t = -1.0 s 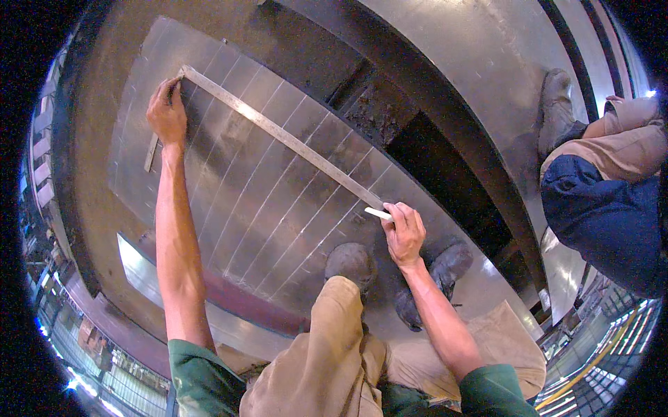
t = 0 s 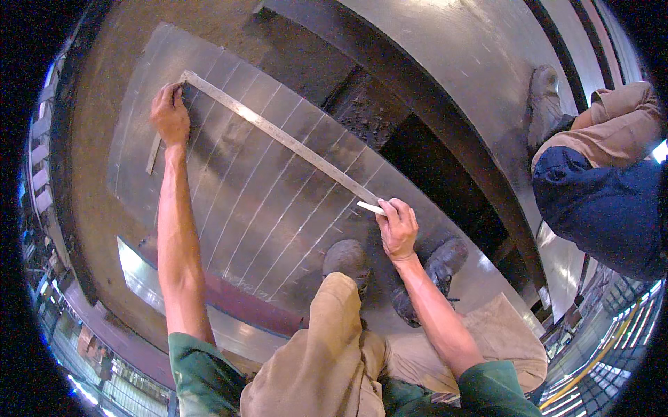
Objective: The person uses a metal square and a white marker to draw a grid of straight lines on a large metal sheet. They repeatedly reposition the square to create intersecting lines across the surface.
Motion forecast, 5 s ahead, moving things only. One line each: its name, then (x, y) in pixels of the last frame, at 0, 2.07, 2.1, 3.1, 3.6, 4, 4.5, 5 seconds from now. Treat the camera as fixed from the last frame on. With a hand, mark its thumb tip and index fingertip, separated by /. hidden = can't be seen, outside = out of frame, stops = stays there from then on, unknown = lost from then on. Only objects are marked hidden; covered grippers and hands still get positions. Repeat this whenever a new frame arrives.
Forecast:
left hand: (178, 89)/(178, 83) (212, 88)/(185, 82) (213, 88)/(186, 82) (188, 88)/(186, 82) (185, 87)/(184, 82) (185, 88)/(183, 82) (185, 88)/(183, 82) (203, 84)/(190, 81)

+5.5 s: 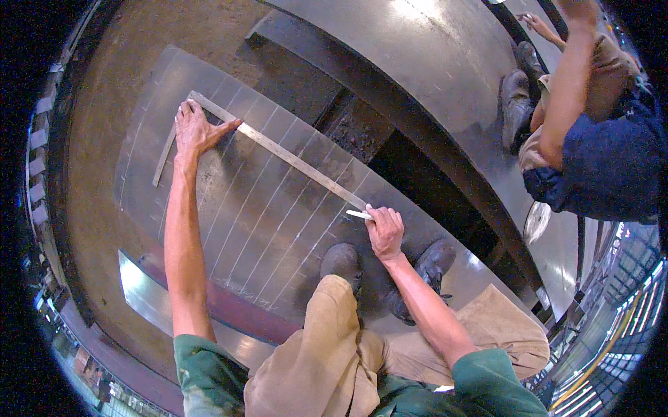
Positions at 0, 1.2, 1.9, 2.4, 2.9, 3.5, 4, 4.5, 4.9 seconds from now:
white chalk marker: (360, 215) (344, 126) (210, 85) (201, 91) (211, 100) (269, 133) (335, 176) (357, 190) (367, 198)
left hand: (238, 123)/(189, 98) (248, 132)/(195, 100) (251, 129)/(200, 98) stops
right hand: (365, 216)/(369, 207) (352, 148)/(351, 139) (224, 92)/(218, 80) (214, 95)/(209, 89) (225, 104)/(223, 102) (288, 143)/(280, 136) (358, 190)/(345, 177) (380, 206)/(366, 193) (387, 215)/(375, 199)

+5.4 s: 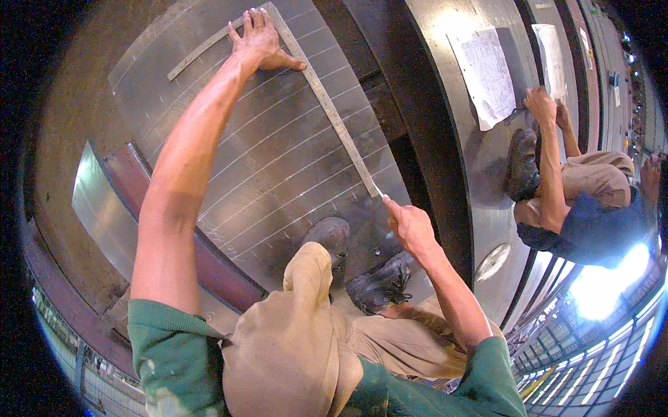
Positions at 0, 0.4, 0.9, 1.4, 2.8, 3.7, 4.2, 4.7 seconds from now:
L-shaped metal square: (321, 94) (321, 94) (318, 95) (316, 103) stops
white chalk marker: (381, 194) (400, 219) (367, 198) (361, 207) stops
right hand: (393, 217)/(387, 199) (414, 233)/(415, 224) (368, 197)/(380, 191) (363, 203)/(375, 198) stops

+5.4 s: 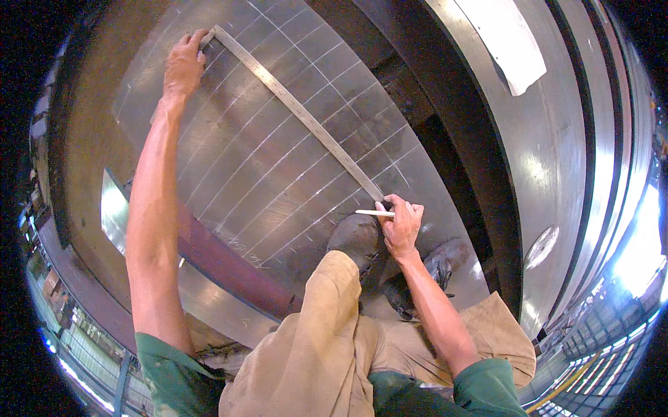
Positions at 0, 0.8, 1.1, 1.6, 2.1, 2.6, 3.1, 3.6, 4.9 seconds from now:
L-shaped metal square: (297, 109) (296, 102) (293, 101) (300, 97) (292, 106) (306, 97) (291, 109) (298, 112) (298, 112)
white chalk marker: (375, 213) (380, 213) (383, 210) (393, 207) (389, 210) (408, 199) (387, 207) (416, 225) (415, 227)
short white chalk piece: (181, 263) (181, 263) (181, 263) (181, 263) (181, 263) (189, 259) (191, 239) (487, 113) (506, 124)
left hand: (199, 52)/(205, 29) (203, 50)/(209, 26) (204, 46)/(210, 31) (223, 36)/(224, 25) (191, 76)/(188, 62) (192, 269)/(184, 262) (195, 240)/(187, 233) (474, 116)/(473, 109) (292, 38)/(289, 31)
right hand: (375, 205)/(387, 199) (379, 205)/(390, 198) (386, 202)/(396, 196) (390, 204)/(397, 197) (385, 203)/(394, 199) (400, 199)/(410, 189) (383, 206)/(396, 197) (412, 220)/(421, 220) (415, 217)/(414, 212)

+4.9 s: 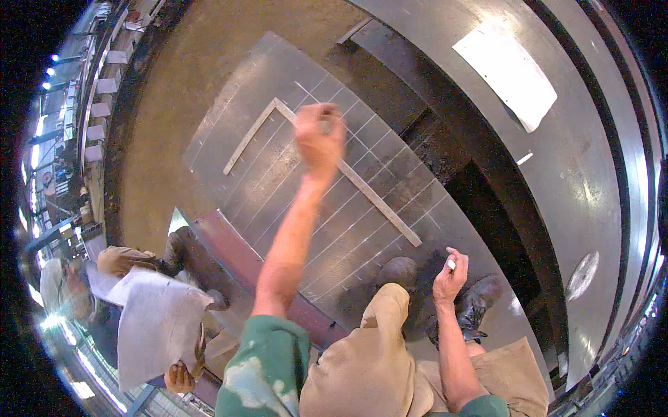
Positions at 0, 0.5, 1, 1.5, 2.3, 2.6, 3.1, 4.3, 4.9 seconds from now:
L-shaped metal square: (348, 172) (336, 163) (336, 163) (340, 162) (338, 162) (339, 162) (340, 163) (340, 165) (343, 167)
white chalk marker: (451, 263) (421, 249) (418, 248) (423, 246) (420, 247) (419, 248) (419, 248) (417, 248) (414, 248)
left hand: (337, 114)/(334, 108) (268, 110)/(266, 99) (271, 110)/(269, 98) (273, 108)/(274, 95) (273, 106)/(271, 96) (274, 105)/(273, 93) (274, 104)/(272, 93) stops
right hand: (450, 254)/(450, 250) (417, 251)/(426, 238) (418, 252)/(423, 241) (420, 249)/(426, 239) (419, 250)/(425, 240) stops

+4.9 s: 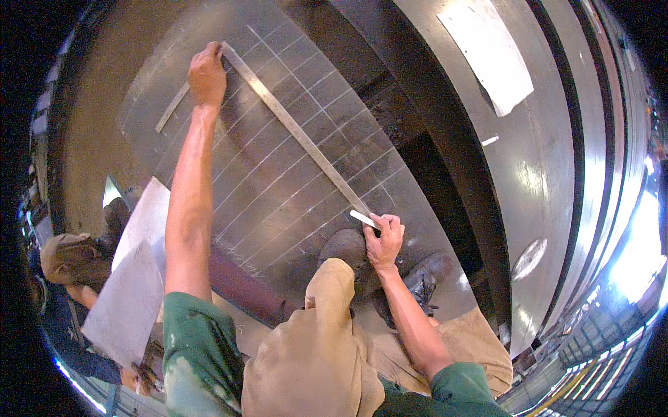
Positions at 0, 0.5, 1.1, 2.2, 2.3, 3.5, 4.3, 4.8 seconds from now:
white chalk marker: (363, 219) (361, 218) (361, 221) (364, 221) (364, 220) (364, 221) (276, 58) (234, 44)
left hand: (219, 50)/(219, 45) (213, 49)/(213, 44) (215, 49)/(212, 43) (244, 69)/(219, 36) (243, 69)/(220, 37) (264, 101)/(221, 46) (270, 107)/(223, 49) (272, 106)/(226, 48)
right hand: (368, 225)/(374, 215) (364, 224)/(370, 213) (364, 224)/(370, 215) (364, 222)/(370, 218) (365, 222)/(371, 218) (363, 223)/(369, 219) (294, 70)/(296, 62) (250, 53)/(245, 41)

